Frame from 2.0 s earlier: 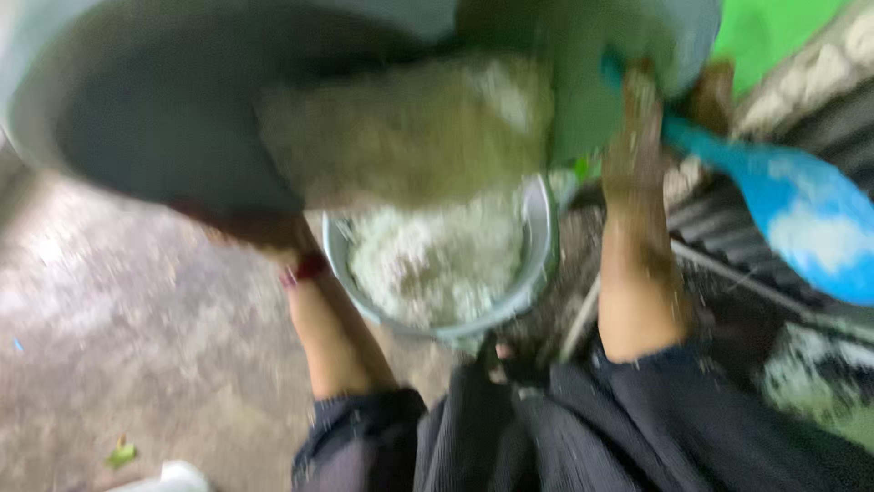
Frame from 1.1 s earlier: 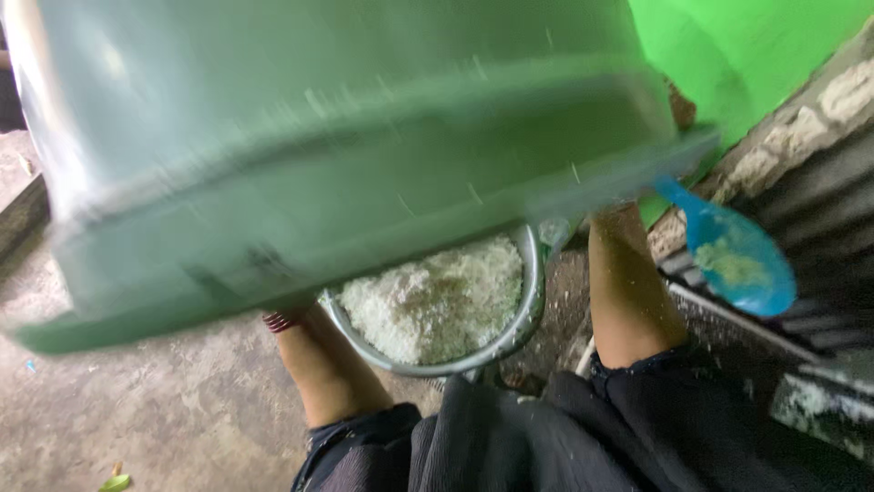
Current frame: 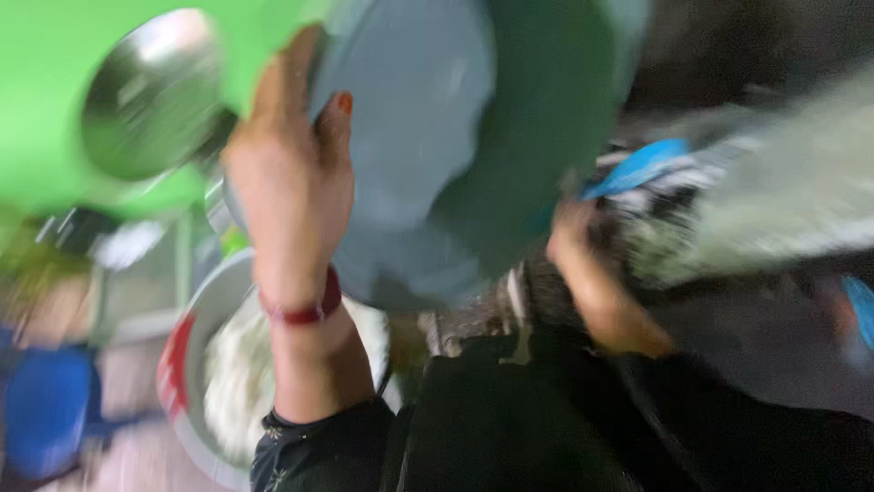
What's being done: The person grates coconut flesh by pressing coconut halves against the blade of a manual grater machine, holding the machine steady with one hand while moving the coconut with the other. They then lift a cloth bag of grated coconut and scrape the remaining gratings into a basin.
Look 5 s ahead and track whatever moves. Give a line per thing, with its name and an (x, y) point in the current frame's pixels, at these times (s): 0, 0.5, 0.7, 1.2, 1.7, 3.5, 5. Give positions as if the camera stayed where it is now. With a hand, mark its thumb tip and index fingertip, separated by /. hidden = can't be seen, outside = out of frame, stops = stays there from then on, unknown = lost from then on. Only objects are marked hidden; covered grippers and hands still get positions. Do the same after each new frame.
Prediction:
large green plastic basin: (444, 144) (546, 286) (533, 287) (568, 255) stops
blue plastic spoon: (628, 174) (653, 369) (686, 384) outside outside outside outside
left hand: (334, 127)/(301, 73) (498, 190)/(495, 178) (483, 205)/(465, 177) outside outside (738, 173)/(677, 111) (789, 157)/(740, 122)
right hand: (552, 198)/(563, 181) (619, 371)/(617, 375) (663, 405)/(655, 428) outside outside outside outside

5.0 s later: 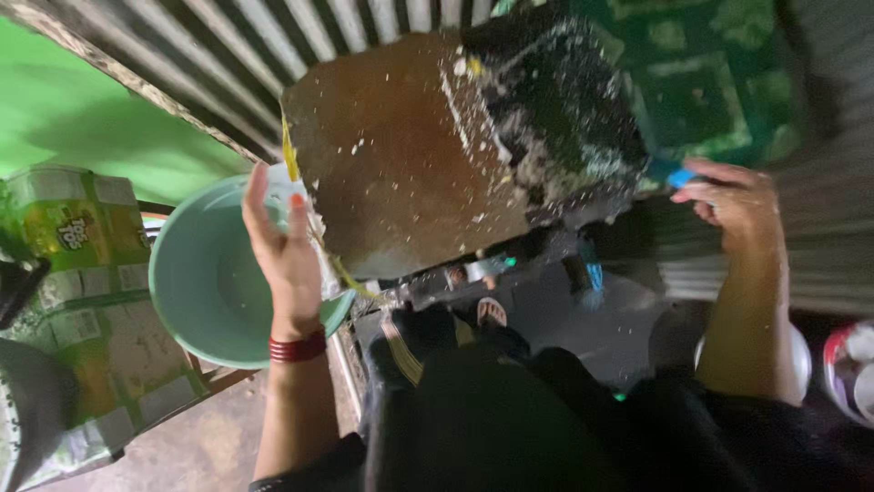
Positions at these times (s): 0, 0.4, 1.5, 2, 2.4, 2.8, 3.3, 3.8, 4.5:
blue plastic spoon: (676, 176) hidden hidden (669, 279) (580, 274) (562, 311) (518, 348) (504, 350) (333, 297)
translucent plastic chute cover: (294, 205) (294, 205) (294, 205) (294, 205) (294, 205) (366, 194) (360, 205) (366, 220) (248, 253)
left hand: (299, 203)/(265, 175) (386, 168)/(283, 130) (380, 174)/(281, 137) (424, 217)/(372, 143) (469, 204)/(429, 119) (328, 174)/(339, 157) (295, 185)/(300, 177) (261, 223)/(249, 223) (177, 179)/(188, 174)
right hand: (693, 195)/(690, 177) (585, 111)/(577, 104) (636, 93)/(621, 94) (599, 296)/(595, 287) (529, 283)/(519, 291) (537, 344)/(533, 351) (532, 375)/(531, 380) (505, 377)/(508, 377) (364, 252)/(358, 239)

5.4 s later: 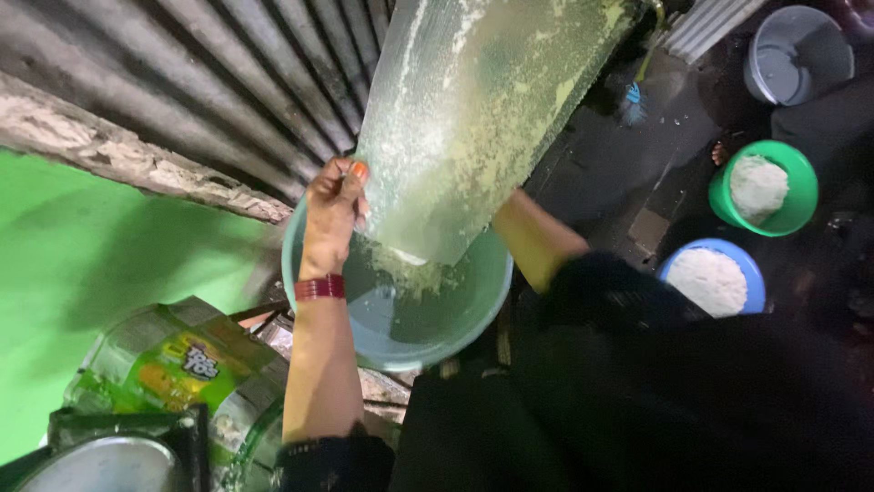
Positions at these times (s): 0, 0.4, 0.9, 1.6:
blue plastic spoon: hidden hidden (424, 227) outside
translucent plastic chute cover: (471, 116) (471, 115) (450, 117) (509, 99)
left hand: (360, 168)/(365, 178) (366, 171)/(369, 179) (386, 171)/(373, 167) outside
right hand: (447, 131)/(437, 129) (420, 171)/(418, 163) (420, 260)/(428, 245) (775, 57)/(762, 63)

